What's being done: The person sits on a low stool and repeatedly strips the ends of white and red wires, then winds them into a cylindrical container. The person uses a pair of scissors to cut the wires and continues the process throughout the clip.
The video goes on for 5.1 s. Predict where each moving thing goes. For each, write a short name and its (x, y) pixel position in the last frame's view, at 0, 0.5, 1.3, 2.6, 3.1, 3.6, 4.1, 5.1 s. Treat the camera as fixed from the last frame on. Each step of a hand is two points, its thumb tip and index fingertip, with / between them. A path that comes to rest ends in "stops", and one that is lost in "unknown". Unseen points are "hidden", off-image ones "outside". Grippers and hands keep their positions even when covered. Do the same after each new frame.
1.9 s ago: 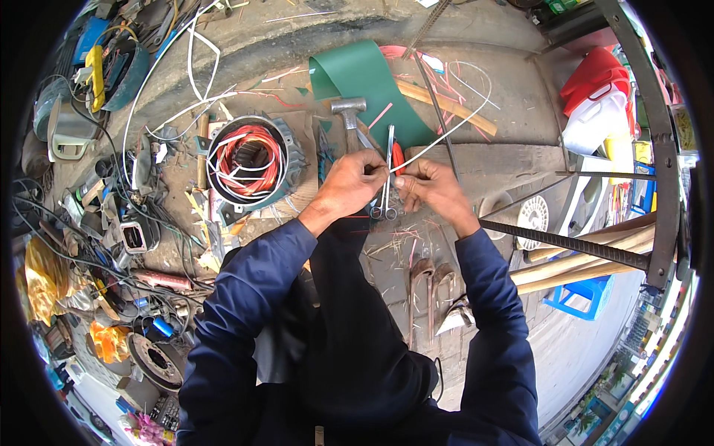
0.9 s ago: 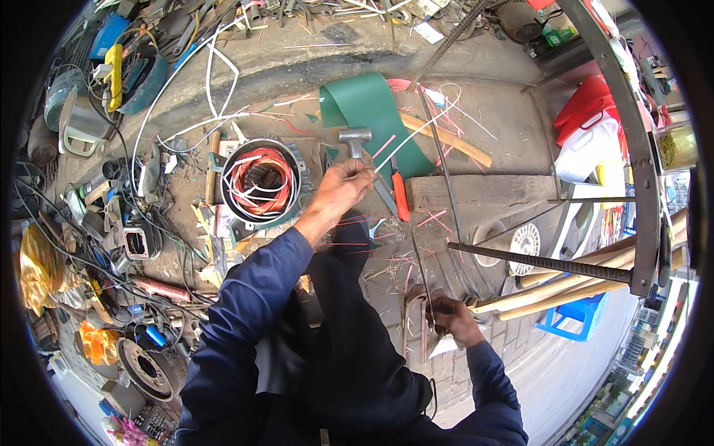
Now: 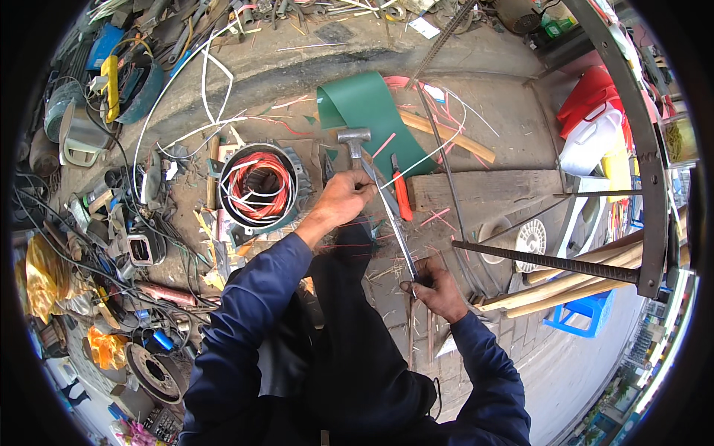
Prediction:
long steel scissors: (403, 245) (411, 265) (366, 206) hidden hidden hidden hidden hidden
long white wire sleeving: (442, 145) (397, 141) stops
short white wire sleeve: hidden hidden hidden hidden hidden (546, 326) hidden (639, 182)
thin red lead wire: (350, 245) (350, 245) hidden hidden hidden hidden (277, 373) (253, 358)
left hand: (372, 188)/(369, 191) (362, 182)/(360, 182) (415, 263)/(413, 256) (375, 205)/(369, 187) (358, 314)/(364, 272) (282, 321)/(308, 268) (279, 309)/(306, 255) (287, 304)/(309, 265)
right hand: (404, 285)/(414, 276) (415, 296)/(425, 287) (380, 260)/(381, 246) (416, 175)/(421, 166) unknown

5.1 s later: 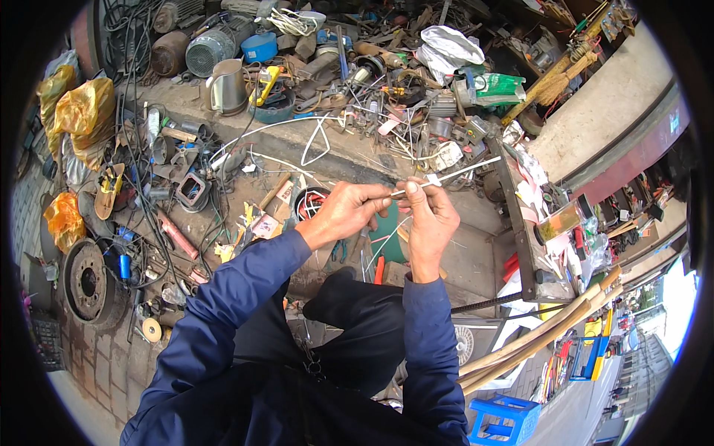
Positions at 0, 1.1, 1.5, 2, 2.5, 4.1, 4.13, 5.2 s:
short white wire sleeve: (448, 176) (390, 207) (366, 225) (352, 240) (347, 243) (347, 218) stops
thin red lead wire: (387, 196) (353, 230) (361, 237) (373, 247) (366, 247) (326, 249) (327, 248) (365, 215)
left hand: (387, 202)/(392, 201) (346, 238)/(349, 231) (336, 233)/(345, 219) (393, 265)/(395, 254) (386, 264)/(384, 252) (320, 257)/(318, 257) stops
right hand: (411, 182)/(410, 178) (366, 219)/(365, 215) (351, 232)/(349, 227) (339, 235)/(338, 230) (335, 238)/(336, 232) (340, 237)/(337, 236) (344, 234)/(342, 234) (351, 219)/(351, 216)

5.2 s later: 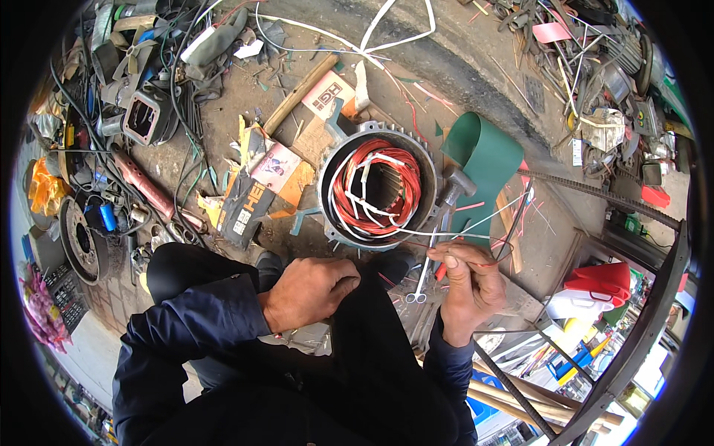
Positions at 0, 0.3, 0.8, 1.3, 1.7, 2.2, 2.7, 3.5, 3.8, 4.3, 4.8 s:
short white wire sleeve: (437, 233) (422, 237) (378, 245) (447, 233) (437, 228) (434, 224) (435, 227) (438, 231) stops
thin red lead wire: (477, 264) (460, 269) (458, 251) (423, 220) (430, 203) (429, 198) (428, 202) (430, 207) stops
left hand: (355, 285)/(352, 279) (352, 270)/(349, 265) (358, 243)/(357, 237) (402, 230)/(410, 222) (401, 212)/(402, 206) (396, 207)/(397, 201) (400, 211)/(402, 206) stops
right hand: (446, 254)/(450, 246) (410, 253)/(411, 246) (392, 236)/(393, 229) (382, 227)/(389, 217) (377, 243)/(375, 233) (349, 230)/(344, 224) (353, 234)/(348, 230) (345, 232)/(354, 228) (344, 229)/(356, 226) (348, 235)/(356, 229) (352, 234)/(359, 232)

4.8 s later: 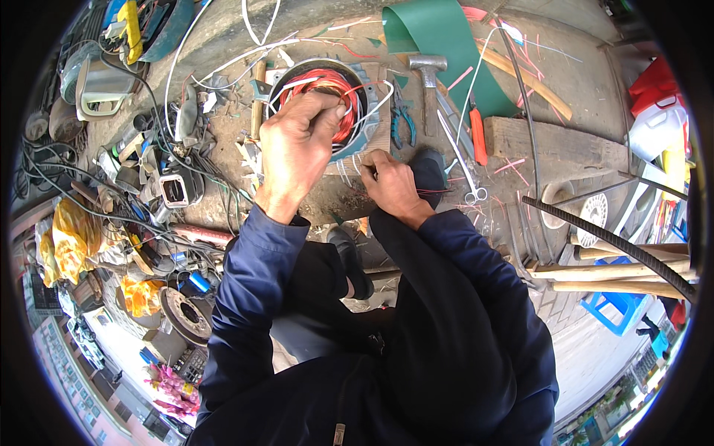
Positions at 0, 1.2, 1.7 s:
short white wire sleeve: (383, 100) (372, 116) hidden
thin red lead wire: (353, 91) (348, 129) hidden
left hand: (335, 108)/(334, 104) (349, 132)/(345, 123) (343, 110)/(340, 104)
right hand: (364, 167)/(369, 162) (365, 167)/(369, 171) (408, 177)/(407, 172)

